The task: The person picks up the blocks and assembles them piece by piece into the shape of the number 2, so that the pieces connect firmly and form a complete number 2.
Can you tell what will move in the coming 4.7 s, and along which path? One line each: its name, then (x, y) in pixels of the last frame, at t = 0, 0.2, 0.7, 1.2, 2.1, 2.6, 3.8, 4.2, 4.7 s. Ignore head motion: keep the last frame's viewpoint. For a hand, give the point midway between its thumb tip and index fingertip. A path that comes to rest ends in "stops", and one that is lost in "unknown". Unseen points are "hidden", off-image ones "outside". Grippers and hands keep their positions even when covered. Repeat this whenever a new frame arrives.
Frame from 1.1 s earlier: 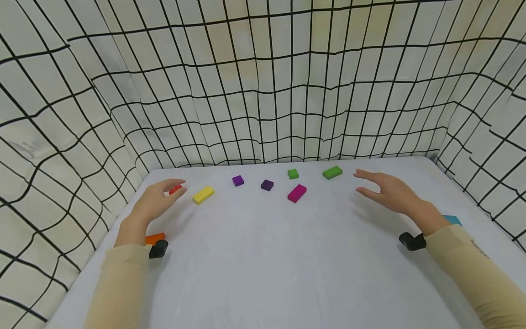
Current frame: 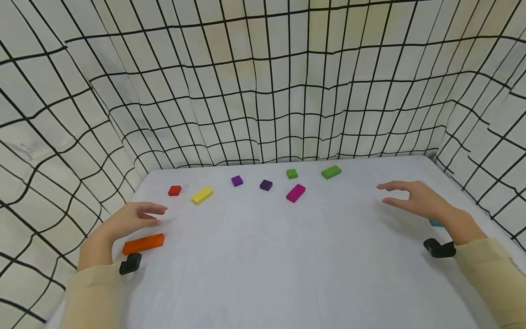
long orange block: (144, 243) (144, 243) (144, 243) (144, 243) (144, 243) (145, 243) (157, 233) (166, 224) (178, 218)
blue rectangular block: (440, 222) (440, 222) (440, 222) (440, 222) (443, 220) (444, 220) (436, 214) (425, 210) (414, 208)
left hand: (155, 216) (154, 217) (148, 228) (147, 233) (144, 241) (145, 240) (155, 230) (164, 223) (175, 218)
right hand: (369, 194) (377, 195) (398, 202) (409, 212) (424, 219) (425, 219) (416, 213) (407, 210) (396, 207)

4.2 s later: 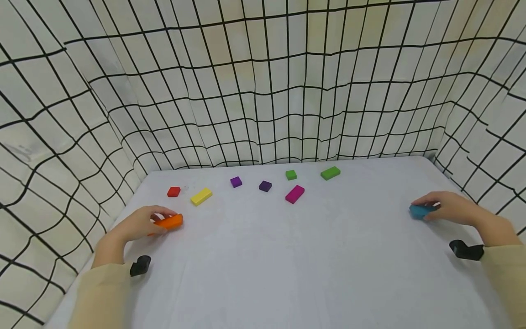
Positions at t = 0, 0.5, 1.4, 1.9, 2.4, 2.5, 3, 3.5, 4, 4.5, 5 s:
long orange block: (165, 225) (177, 219) (195, 214) (202, 210) (209, 210) (210, 210) (216, 211) (219, 212) (226, 213) (229, 216) (237, 219)
blue rectangular block: (424, 211) (413, 208) (398, 206) (391, 205) (380, 206) (378, 206) (372, 205) (367, 206) (360, 209) (355, 214) (349, 216)
left hand: (163, 224) (173, 219) (191, 213) (198, 210) (204, 208) (205, 209) (211, 209) (214, 211) (221, 213) (225, 216) (232, 219)
right hand: (406, 211) (395, 208) (380, 206) (372, 204) (363, 205) (361, 205) (354, 205) (349, 207) (343, 210) (337, 214) (332, 218)

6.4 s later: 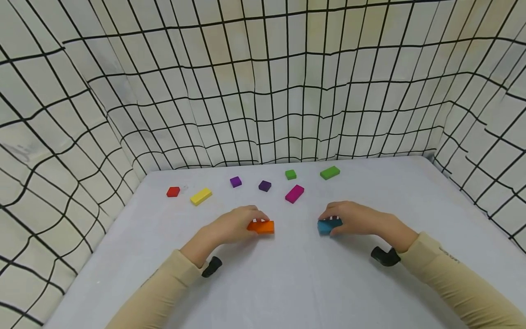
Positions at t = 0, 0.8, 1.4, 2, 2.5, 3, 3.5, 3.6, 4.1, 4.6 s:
long orange block: (257, 228) (267, 235) (276, 236) stops
blue rectangular block: (330, 226) (321, 230) (316, 233) (312, 233) stops
left hand: (253, 228) (263, 236) (272, 237) (274, 235) (276, 236) (276, 238) (276, 238) (276, 238) (269, 234) (263, 238)
right hand: (314, 228) (305, 232) (300, 235) (296, 235) (295, 236) (294, 237) (293, 237) (292, 238) (298, 237) (301, 237)

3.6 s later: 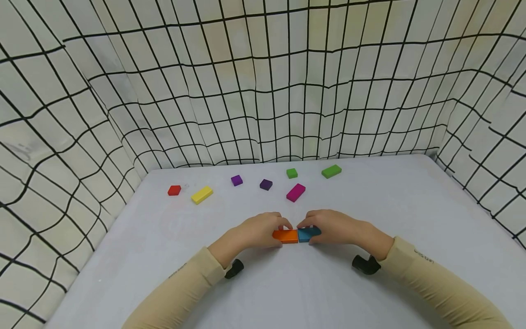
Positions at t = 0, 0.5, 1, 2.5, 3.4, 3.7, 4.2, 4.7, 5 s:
left hand: (277, 237) (270, 233) (264, 237) (265, 235) (260, 215) (262, 206) (269, 194) (275, 188) (279, 188)

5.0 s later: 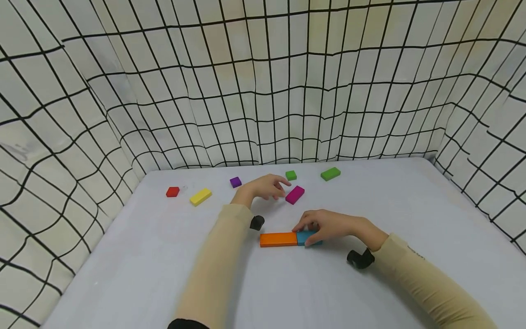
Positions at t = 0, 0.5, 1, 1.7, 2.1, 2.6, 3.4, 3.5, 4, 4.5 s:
magenta rectangular block: (295, 195) (295, 195) (295, 195) (296, 195) (291, 193) (286, 194) (279, 198) (278, 199) (276, 203) (276, 208)
left hand: (278, 190) (283, 192) (286, 192) (289, 193) (284, 191) (279, 192) (273, 196) (271, 197) (270, 202) (269, 207)

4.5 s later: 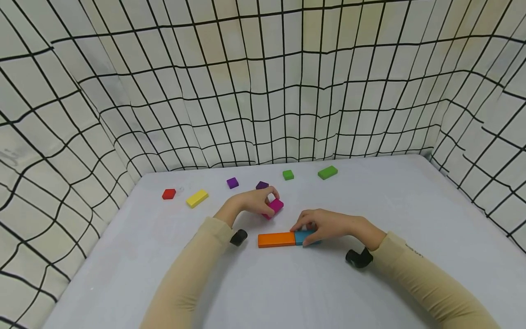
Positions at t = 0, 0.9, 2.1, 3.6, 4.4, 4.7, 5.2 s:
magenta rectangular block: (273, 208) (272, 215) (272, 222) stops
left hand: (266, 207) (265, 214) (265, 221) (265, 222) (265, 220) (259, 217) (254, 224)
right hand: (287, 239) (287, 239) (287, 239) (287, 239) (287, 239) (287, 237) (296, 205)

